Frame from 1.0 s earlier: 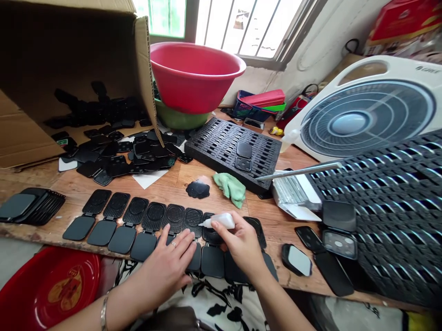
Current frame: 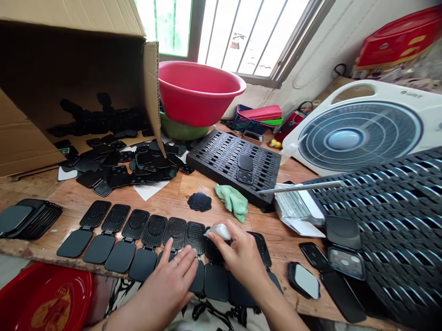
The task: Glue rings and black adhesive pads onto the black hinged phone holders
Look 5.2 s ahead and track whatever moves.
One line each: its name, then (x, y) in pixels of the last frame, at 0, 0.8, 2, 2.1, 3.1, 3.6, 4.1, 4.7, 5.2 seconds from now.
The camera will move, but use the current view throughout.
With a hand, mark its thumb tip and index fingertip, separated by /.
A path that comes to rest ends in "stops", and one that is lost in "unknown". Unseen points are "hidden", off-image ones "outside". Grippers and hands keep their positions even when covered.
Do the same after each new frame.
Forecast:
small white glue bottle: (220, 232) (198, 229) (187, 226) (185, 220) (171, 210) (163, 217) (145, 215) (151, 209) (135, 205)
left hand: (192, 288)/(201, 261) (167, 284)/(181, 257) (177, 286)/(183, 256) (171, 285)/(181, 255) (149, 279)/(162, 251) (147, 279)/(161, 250) (138, 280)/(144, 242) (143, 284)/(143, 242) (127, 264)/(125, 232)
right hand: (211, 231)/(214, 236) (188, 230)/(191, 231) (178, 226)/(182, 228) (174, 221)/(179, 221) (164, 214)/(165, 214) (151, 220)/(156, 221) (135, 220)/(140, 221) (143, 212)/(147, 214) (123, 208)/(132, 209)

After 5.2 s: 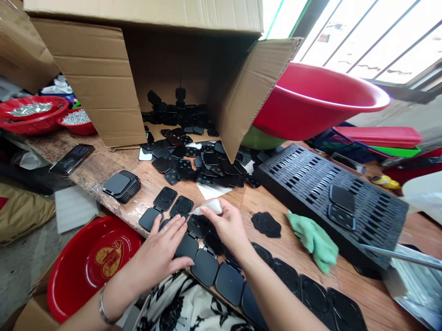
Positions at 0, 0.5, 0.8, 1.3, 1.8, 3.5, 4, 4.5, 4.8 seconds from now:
small white glue bottle: (211, 207) (190, 198) (198, 191) (196, 192) (174, 189) (262, 198) (266, 199) (270, 200) (270, 200)
left hand: (191, 259)/(191, 227) (187, 254)/(186, 224) (189, 255)/(186, 225) (182, 246)/(181, 218) (174, 232)/(170, 212) (271, 278)/(294, 261) (297, 206)/(301, 213) unknown
right hand: (202, 206)/(204, 208) (182, 202)/(185, 204) (191, 195)/(194, 197) (186, 192)/(190, 194) (167, 193)/(171, 194) (256, 205)/(256, 198) (272, 206)/(269, 196) (324, 191)/(311, 187) (330, 189)/(320, 185)

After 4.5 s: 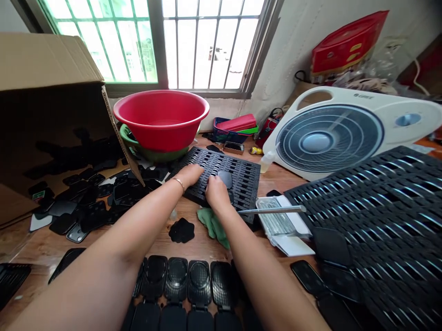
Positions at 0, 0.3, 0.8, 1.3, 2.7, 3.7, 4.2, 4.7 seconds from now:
thin silver ring: hidden hidden (249, 271) (239, 270) hidden (241, 273) stops
thin silver ring: hidden hidden (215, 279) (215, 289) (221, 276) stops
thin silver ring: hidden hidden hidden hidden hidden hidden (198, 255) (196, 272)
right hand: (209, 184)/(202, 183) (210, 181)/(205, 180) (258, 289)/(253, 284) (249, 286)/(242, 281) (231, 275)/(225, 270) (212, 177)/(208, 178) (207, 261)/(199, 253) (205, 286)/(195, 276)

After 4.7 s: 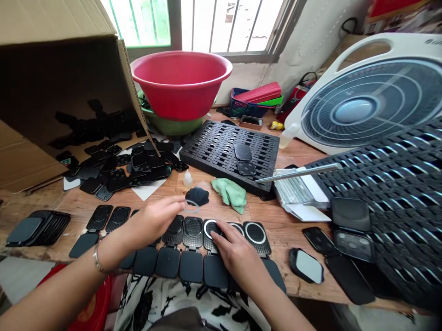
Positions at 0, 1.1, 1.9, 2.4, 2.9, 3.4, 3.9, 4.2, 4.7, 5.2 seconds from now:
thin silver ring: (212, 229) hidden (203, 229) stops
thin silver ring: (191, 205) (194, 227) (198, 227) stops
thin silver ring: hidden hidden hidden (216, 142) (172, 224) (169, 226) (167, 225) (165, 225) stops
thin silver ring: hidden hidden hidden (194, 139) (147, 221) (144, 227) (154, 223) stops
left hand: (176, 211)/(189, 208) (186, 235)/(191, 231) (197, 141)/(199, 146) (185, 140)/(187, 142) (136, 230)/(144, 228) (132, 235)/(141, 231) (145, 232)/(152, 229) (144, 234)/(152, 227) (168, 173)/(174, 172) (200, 144)/(201, 146)
right hand: (220, 240)/(211, 233) (203, 234)/(198, 232) (216, 142)/(212, 143) (219, 137)/(217, 138) (187, 230)/(175, 229) (178, 232)/(170, 229) (162, 229)/(157, 229) (163, 229)/(158, 227) (198, 166)/(195, 165) (217, 143)/(214, 146)

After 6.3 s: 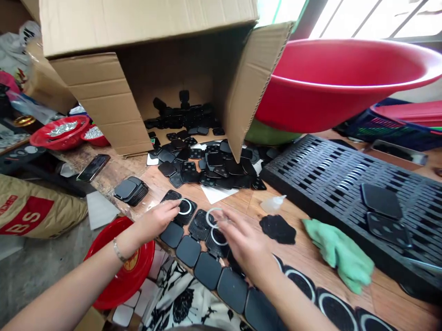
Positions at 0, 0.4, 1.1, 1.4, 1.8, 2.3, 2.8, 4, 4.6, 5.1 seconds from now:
thin silver ring: (216, 218) (200, 220) hidden hidden hidden hidden hidden hidden hidden hidden
right hand: (229, 230)/(220, 224) (207, 229)/(202, 226) (200, 225)/(191, 212) (198, 225)/(190, 212) (196, 224)/(190, 209) (195, 225)/(189, 210) (190, 226)/(189, 210) (193, 228)/(188, 212) (191, 210)/(189, 203) (197, 221)/(192, 207)

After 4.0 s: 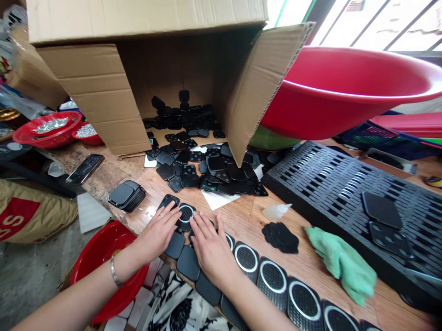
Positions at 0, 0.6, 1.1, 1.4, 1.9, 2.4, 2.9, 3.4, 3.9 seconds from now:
thin silver ring: hidden hidden hidden hidden hidden (344, 166) (166, 203) (166, 204) (174, 208)
left hand: (173, 224)/(183, 214) (172, 224)/(181, 222) (175, 223)/(183, 220) (259, 192)/(265, 194) (296, 172)/(299, 173) (284, 172)/(298, 168) (155, 216)/(163, 205) (160, 216)/(168, 205) (164, 215)/(168, 199)
right hand: (194, 236)/(188, 219) (191, 217)/(190, 209) (199, 229)/(193, 214) (323, 218)/(307, 206) (332, 174)/(326, 172) (353, 168)/(354, 166) (175, 207)/(169, 206) (176, 212)/(169, 209) outside

